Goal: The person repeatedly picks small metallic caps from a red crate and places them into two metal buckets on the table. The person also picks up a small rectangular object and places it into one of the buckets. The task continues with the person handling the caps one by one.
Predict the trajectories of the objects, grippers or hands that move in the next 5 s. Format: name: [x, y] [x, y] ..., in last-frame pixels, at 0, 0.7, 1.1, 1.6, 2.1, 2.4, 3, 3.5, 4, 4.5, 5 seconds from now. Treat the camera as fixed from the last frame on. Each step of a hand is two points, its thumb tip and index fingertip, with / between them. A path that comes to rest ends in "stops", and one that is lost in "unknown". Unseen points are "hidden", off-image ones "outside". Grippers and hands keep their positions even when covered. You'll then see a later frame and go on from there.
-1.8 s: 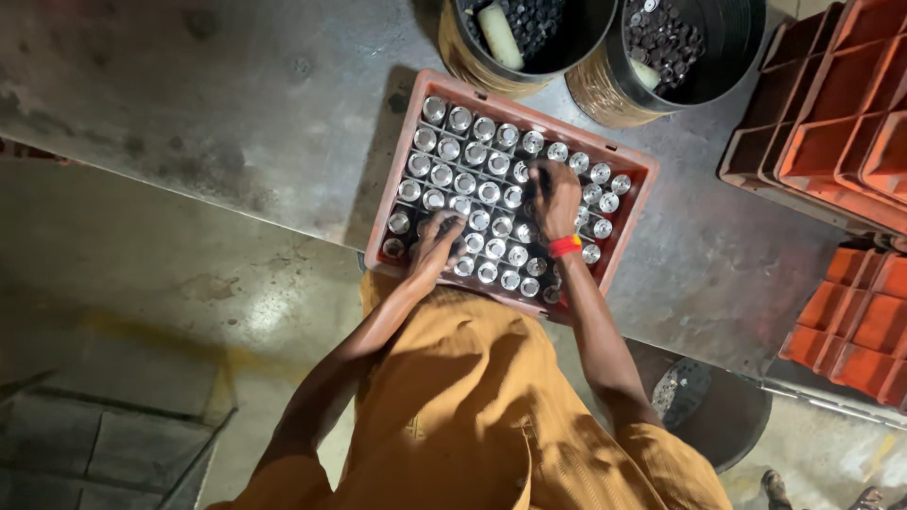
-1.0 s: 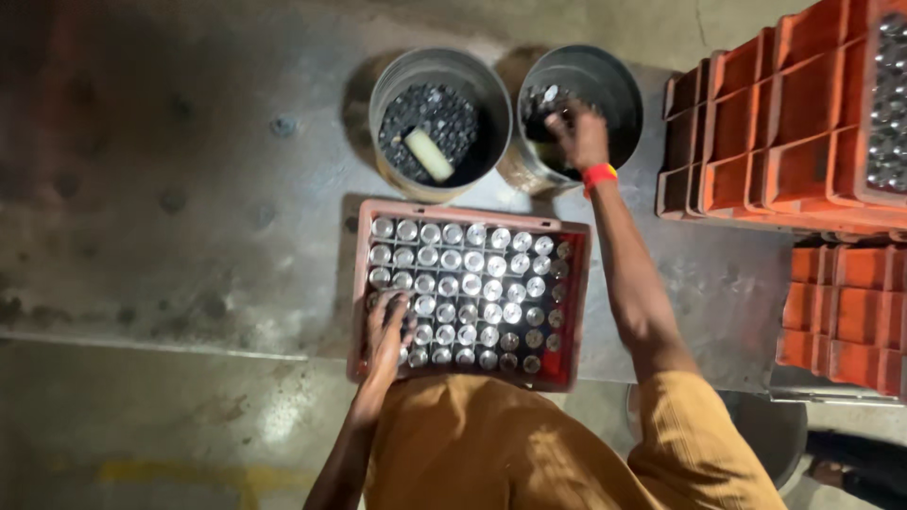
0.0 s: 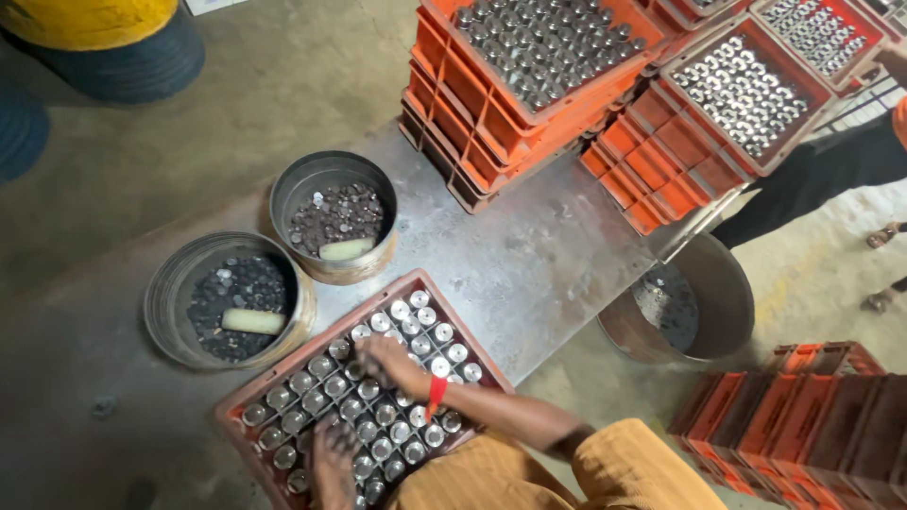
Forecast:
handful of small dark metal caps: [342, 442] [370, 438] [387, 435] [375, 453] [401, 426] [392, 436] [393, 434] [410, 414] [397, 425] [400, 406] [345, 444]
left hand: [322, 427]/[333, 417] [359, 415]/[372, 401] [364, 420]/[376, 411] [349, 441]/[361, 437] [389, 409]/[390, 407] [373, 424]/[388, 417] [374, 415]/[391, 412] [399, 399]/[405, 391] [378, 405]/[390, 403] [405, 399]/[398, 386] [316, 429]/[340, 425]
right hand: [362, 341]/[360, 357] [361, 446]/[359, 438] [382, 376]/[387, 364] [346, 330]/[353, 322] [410, 406]/[406, 402] [439, 382]/[438, 374] [428, 399]/[433, 387] [416, 392]/[413, 384] [416, 375]/[412, 362] [417, 398]/[408, 392] [401, 370]/[402, 363]

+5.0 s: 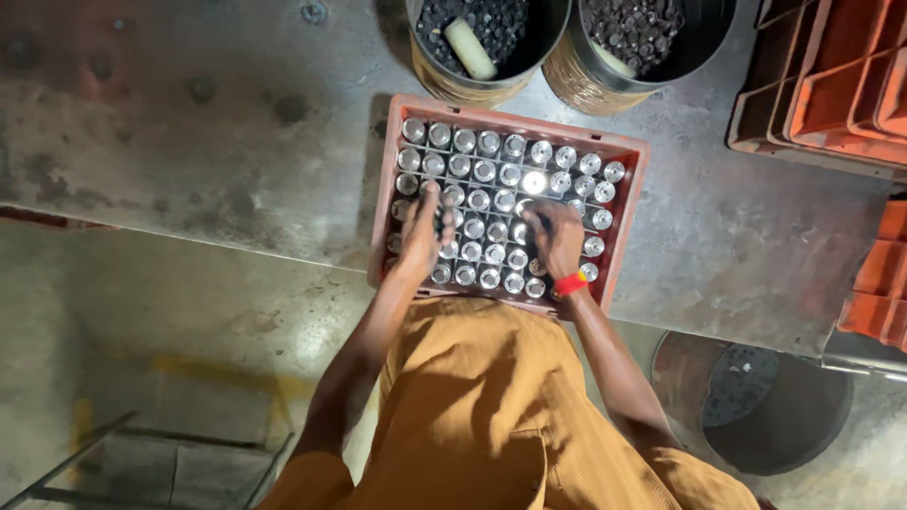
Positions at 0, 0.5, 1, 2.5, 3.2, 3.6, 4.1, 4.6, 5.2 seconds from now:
handful of small dark metal caps: [441, 221] [487, 244] [474, 240] [503, 252] [479, 259] [498, 272] [485, 264] [484, 262] [475, 259]
left hand: [433, 189]/[449, 204] [493, 223]/[499, 222] [475, 219]/[493, 218] [512, 242]/[520, 231] [488, 235]/[506, 241] [509, 264]/[511, 252] [488, 237]/[496, 241] [499, 235]/[499, 236] [488, 238]/[492, 240]
right hand: [527, 213]/[532, 209] [505, 237]/[502, 231] [535, 179]/[544, 174] [518, 254]/[516, 246] [541, 260]/[547, 255] [520, 271]/[520, 257] [559, 268]/[549, 246] [543, 236]/[548, 225] [551, 209]/[559, 199]

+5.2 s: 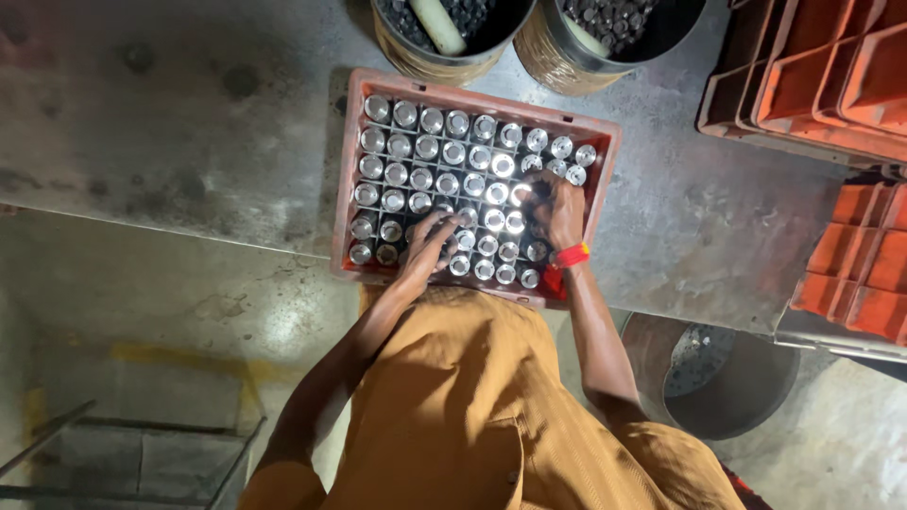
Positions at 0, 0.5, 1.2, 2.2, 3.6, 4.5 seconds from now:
handful of small dark metal caps: [445, 244] [422, 249] [423, 247] [463, 234] [455, 229] [470, 255]
left hand: [458, 222]/[462, 225] [430, 222]/[427, 217] [424, 221]/[434, 220] [462, 199]/[483, 201] [460, 203]/[471, 201] [475, 230]/[488, 234]
right hand: [522, 193]/[531, 182] [626, 1]/outside [564, 12]/[583, 0] [465, 218]/[469, 208] [539, 131]/[546, 129] [537, 257]/[544, 252]

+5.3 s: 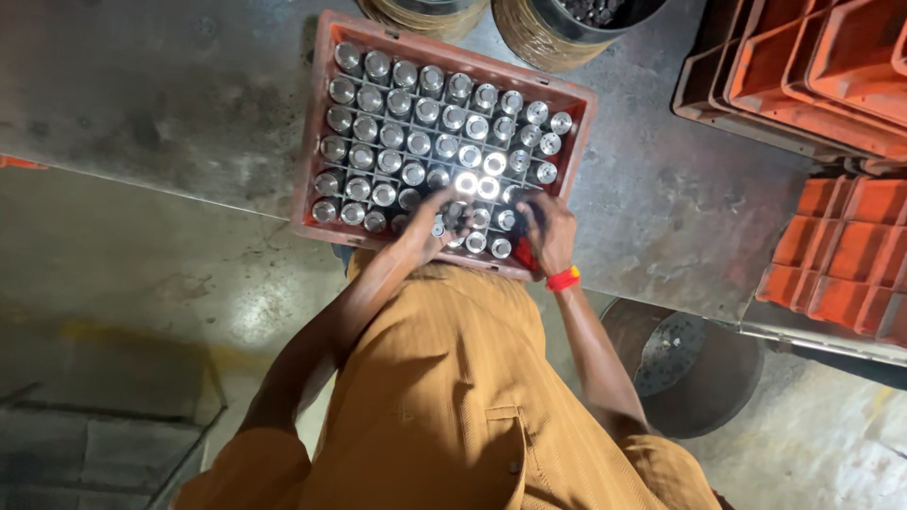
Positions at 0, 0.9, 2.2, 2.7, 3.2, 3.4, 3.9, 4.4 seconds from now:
handful of small dark metal caps: [449, 221] [430, 225] [426, 222] [438, 219] [431, 221] [432, 213] [441, 225] [460, 235]
left hand: [452, 192]/[468, 202] [434, 198]/[450, 204] [435, 194]/[441, 203] [448, 191]/[453, 203] [442, 198]/[449, 201] [449, 199]/[456, 191] [450, 203]/[465, 212] [477, 229]/[486, 214]
right hand: [517, 209]/[522, 200] [522, 169]/[529, 166] [532, 130]/[538, 127] [489, 180]/[495, 168] [543, 106]/[551, 104] [524, 147]/[522, 144] [532, 241]/[540, 233] [512, 233]/[512, 221]

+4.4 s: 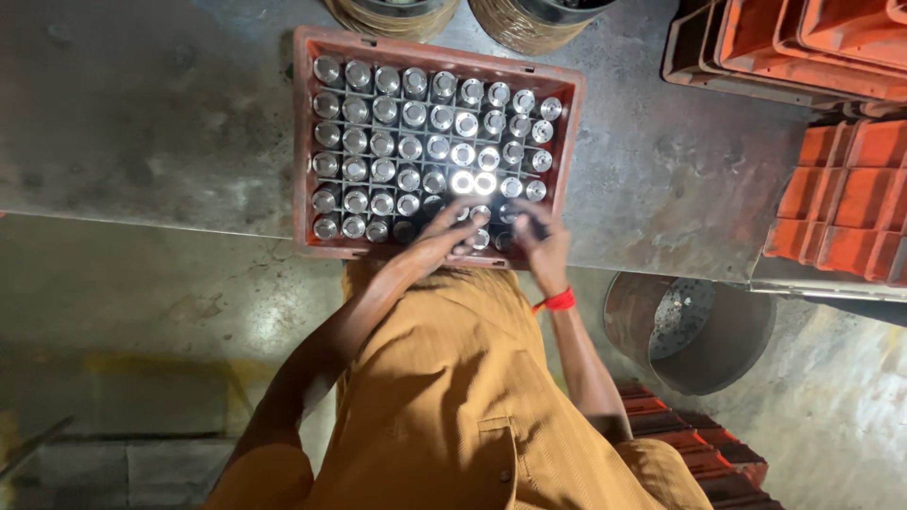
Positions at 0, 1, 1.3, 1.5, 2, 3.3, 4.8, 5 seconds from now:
red crate of metal cylinders: [434, 152] [434, 152] [434, 152] [434, 152] [434, 152] [434, 152] [448, 159] [461, 165]
handful of small dark metal caps: [462, 231] [461, 239] [444, 222] [441, 223] [448, 225] [451, 222] hidden hidden
left hand: [479, 224]/[486, 206] [471, 213]/[474, 206] [446, 191]/[459, 201] [447, 199]/[459, 204] [460, 199]/[459, 198] [459, 217]/[460, 195] [359, 156]/[315, 136] [364, 142]/[325, 132]
right hand: [514, 222]/[512, 210] [479, 228]/[474, 217] [507, 198]/[518, 188] [543, 166]/[551, 159] [499, 197]/[497, 186] [476, 214]/[477, 206] outside outside

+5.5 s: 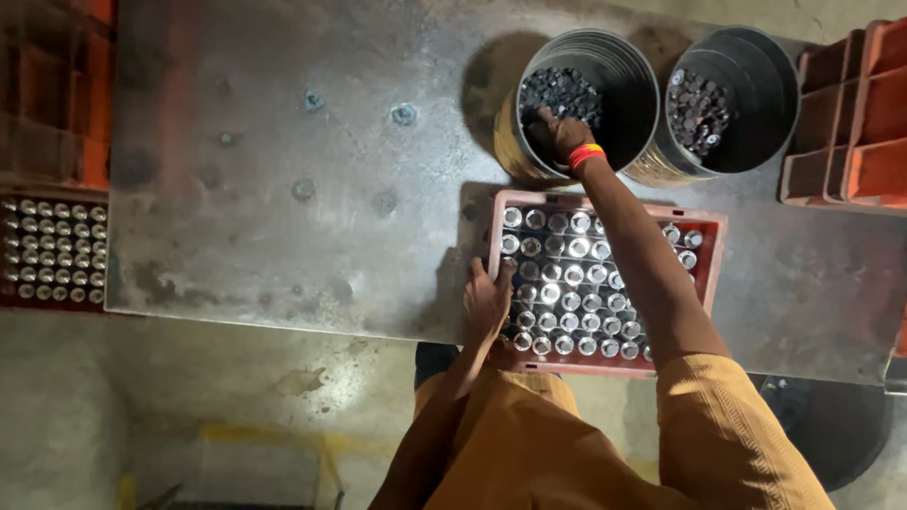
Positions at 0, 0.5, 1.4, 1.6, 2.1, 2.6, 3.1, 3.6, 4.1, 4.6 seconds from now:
red crate of metal cylinders: [602, 283] [587, 276] [569, 251] stops
cream plastic rod: [543, 135] [638, 164] [731, 362] [673, 356] [728, 330] [710, 290] [674, 291] [724, 274] [703, 270] [722, 243]
left hand: [509, 263]/[487, 267] [495, 252]/[463, 252] [477, 232]/[453, 237] [480, 233]/[455, 236] [480, 240]/[457, 240] stops
right hand: [524, 121]/[526, 95] [640, 166]/[664, 128] [702, 365]/[761, 364] [659, 348]/[683, 337] [701, 326]/[727, 321] [697, 296]/[730, 279] [670, 285]/[698, 264] [703, 281]/[747, 266] [697, 263]/[731, 242] [706, 242]/[750, 219]

